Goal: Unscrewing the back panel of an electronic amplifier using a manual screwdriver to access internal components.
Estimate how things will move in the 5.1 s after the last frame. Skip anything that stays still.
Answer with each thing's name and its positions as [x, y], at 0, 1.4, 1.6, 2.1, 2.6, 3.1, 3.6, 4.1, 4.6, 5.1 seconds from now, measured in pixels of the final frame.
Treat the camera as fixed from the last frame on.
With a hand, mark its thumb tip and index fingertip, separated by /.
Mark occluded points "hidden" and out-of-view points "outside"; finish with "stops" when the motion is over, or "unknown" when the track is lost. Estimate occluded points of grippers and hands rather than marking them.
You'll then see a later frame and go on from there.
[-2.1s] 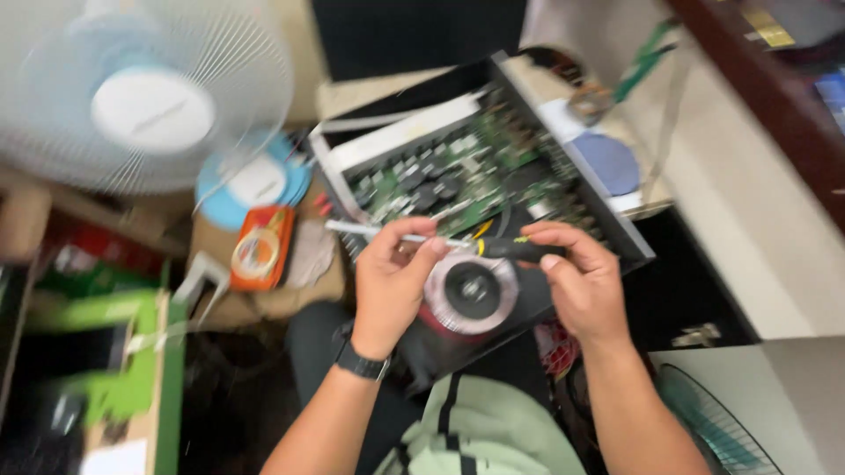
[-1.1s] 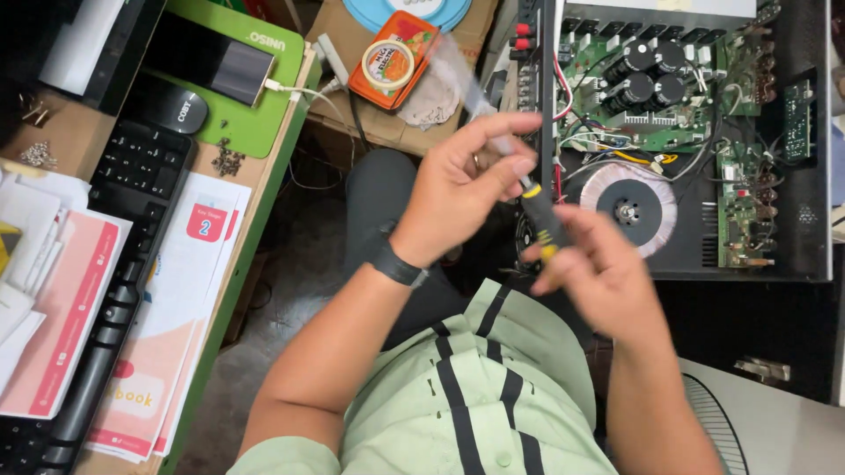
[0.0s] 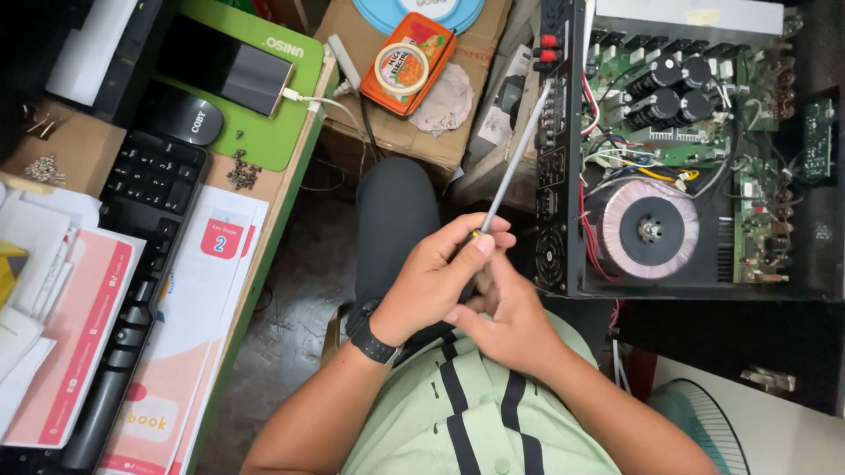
black and yellow screwdriver: [486, 227] [594, 210] [608, 199] [611, 180] [580, 175] [582, 176] [579, 172] [576, 173] [578, 173] [570, 176]
left hand: [488, 238]/[508, 224] [571, 257]/[584, 208] [571, 222]/[580, 203] [540, 134]/[528, 142] [533, 132]/[524, 143] [538, 130]/[532, 144] [535, 133]/[531, 145] [495, 155]/[486, 141] [530, 133]/[525, 145] [410, 117]/[418, 134]
right hand: [443, 310]/[465, 233] [607, 181]/[577, 189] [616, 169]/[586, 167] [589, 184]/[583, 183] [559, 189]/[577, 200] [563, 190]/[580, 201] [567, 189]/[578, 202] [561, 189]/[576, 202] [561, 190]/[577, 202] [554, 194]/[567, 206]

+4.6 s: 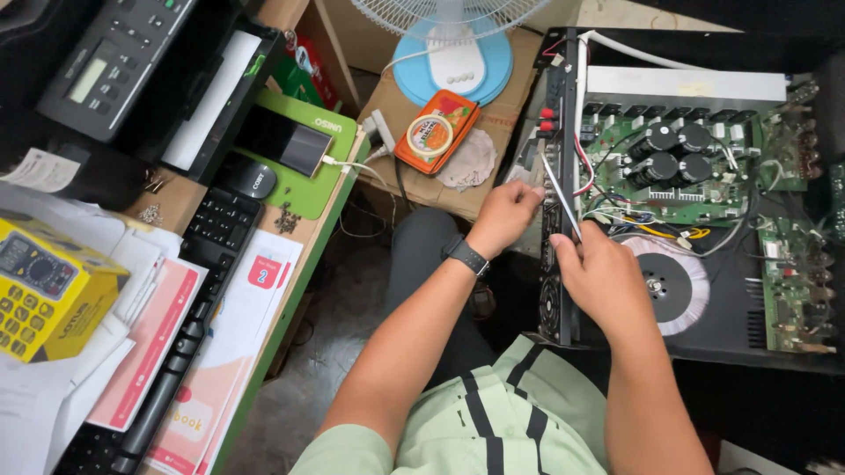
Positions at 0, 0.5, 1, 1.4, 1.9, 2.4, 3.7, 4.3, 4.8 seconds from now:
black and yellow screwdriver: [576, 227] [567, 229] [582, 228] [581, 223] [580, 232] [595, 229] [453, 223] [452, 217] [450, 215]
left hand: [540, 189]/[537, 200] [433, 175]/[442, 190] [420, 250]/[429, 239] [246, 260]/[264, 226] [267, 254]/[267, 222] [451, 279]/[458, 252] [427, 234]/[436, 219] [426, 228]/[433, 212] [424, 227]/[431, 209]
right hand: [558, 242]/[577, 253] [550, 245]/[567, 257] [564, 242]/[583, 252] [564, 237]/[595, 258] [556, 248]/[579, 253] [604, 209]/[587, 200] [584, 215]/[584, 195] [582, 210]/[580, 192] [578, 210]/[577, 194]

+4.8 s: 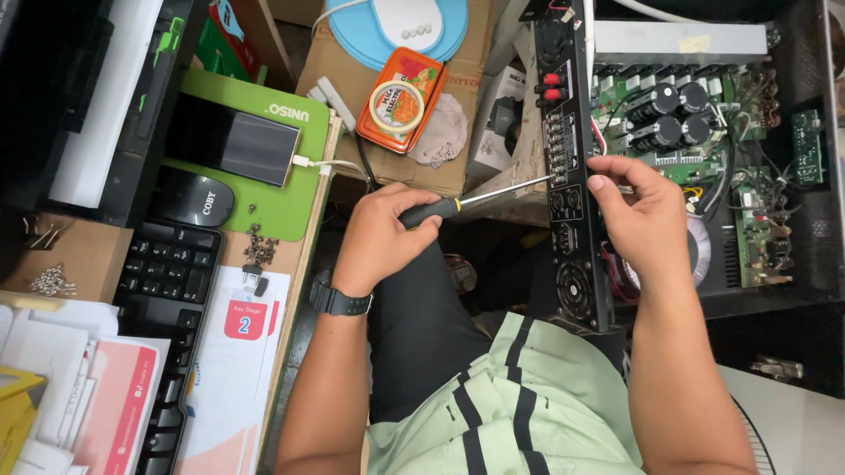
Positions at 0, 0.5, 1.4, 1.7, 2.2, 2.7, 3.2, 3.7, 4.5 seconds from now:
black and yellow screwdriver: [462, 203] [460, 187] [458, 190] [458, 189] [459, 181] [458, 181] [455, 183] stops
left hand: [434, 221]/[436, 197] [425, 206]/[438, 187] [423, 207]/[436, 189] [425, 208]/[436, 189] [429, 196]/[437, 179] [429, 174]/[407, 155] [414, 175]/[400, 155] [403, 192]/[386, 157] [450, 190]/[436, 156]
right hand: [598, 181]/[596, 163] [596, 182]/[595, 163] [593, 183]/[591, 165] [593, 183]/[591, 164] [593, 183]/[590, 164] [529, 189]/[523, 165] [496, 197]/[488, 177] [494, 190]/[486, 184] [492, 187]/[477, 178]

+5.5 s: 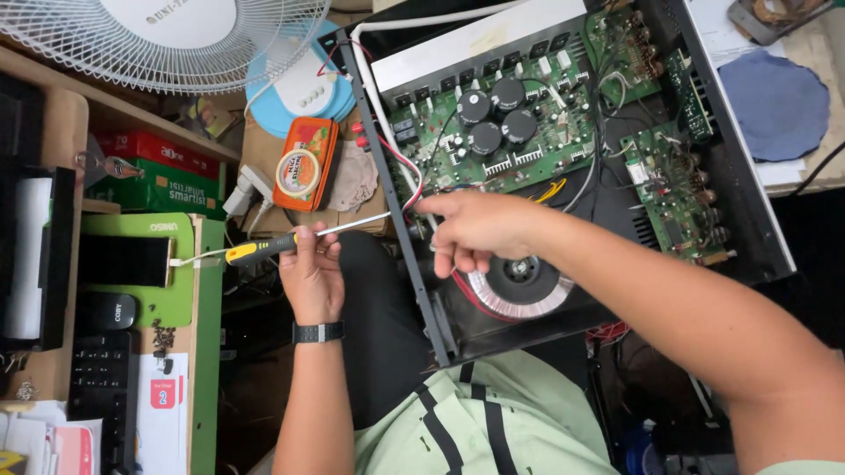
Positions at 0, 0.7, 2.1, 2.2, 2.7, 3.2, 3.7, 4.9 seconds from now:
left hand: [303, 229]/[302, 228] [315, 231]/[304, 226] [341, 222]/[337, 229] [337, 221]/[334, 226] [343, 222]/[340, 228] [337, 226]/[336, 217] [330, 214]/[335, 223] [331, 215]/[330, 209]

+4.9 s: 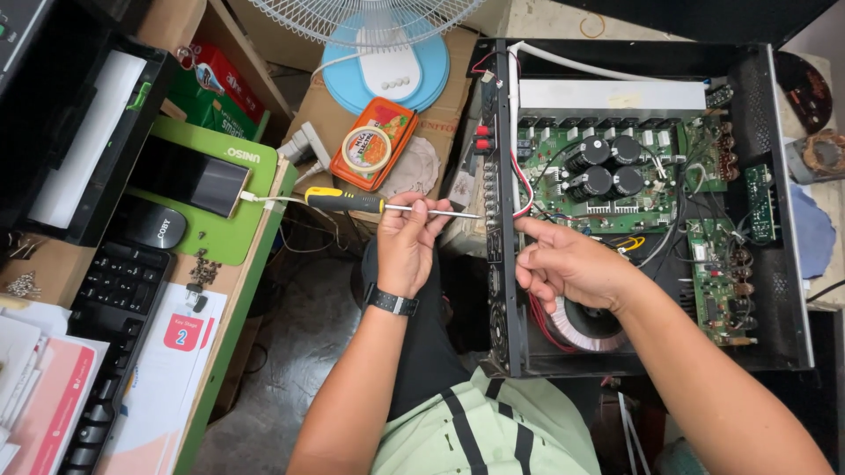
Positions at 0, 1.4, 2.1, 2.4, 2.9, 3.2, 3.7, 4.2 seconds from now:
black and yellow screwdriver: [388, 206] [391, 210] [390, 214] [389, 213] [387, 213] [384, 210] [450, 202] [450, 205]
left hand: [419, 201]/[419, 196] [423, 205]/[420, 198] [422, 207]/[422, 201] [421, 206]/[421, 200] [418, 206]/[418, 198] [415, 204]/[416, 198] [480, 226]/[477, 213] [484, 227]/[482, 215]

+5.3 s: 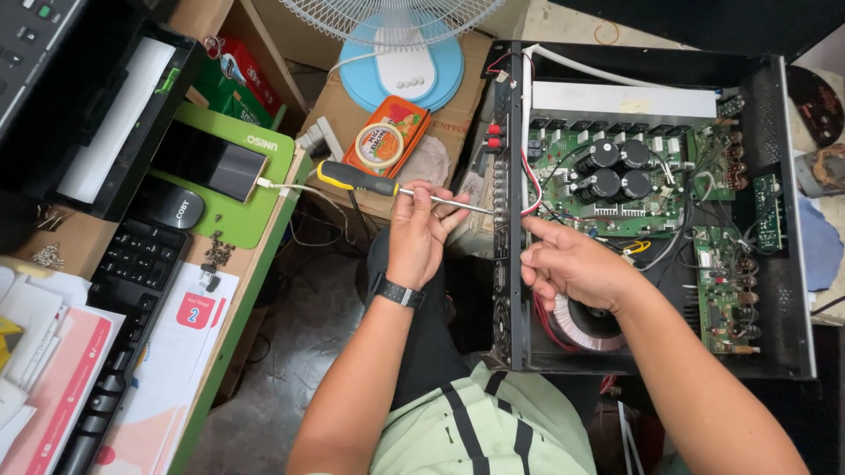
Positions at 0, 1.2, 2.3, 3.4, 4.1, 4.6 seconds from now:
black and yellow screwdriver: [400, 190] [402, 206] [401, 212] [416, 224] [552, 98] [507, 143]
left hand: [416, 190]/[427, 187] [446, 205]/[440, 205] [459, 201]/[447, 218] [478, 232]/[451, 251] [477, 226]/[484, 213] [492, 228]/[495, 211]
right hand: [529, 263]/[513, 224] [529, 264]/[511, 225] [526, 263]/[509, 227] [493, 262]/[481, 232] [509, 191]/[509, 173] [502, 205]/[494, 195]

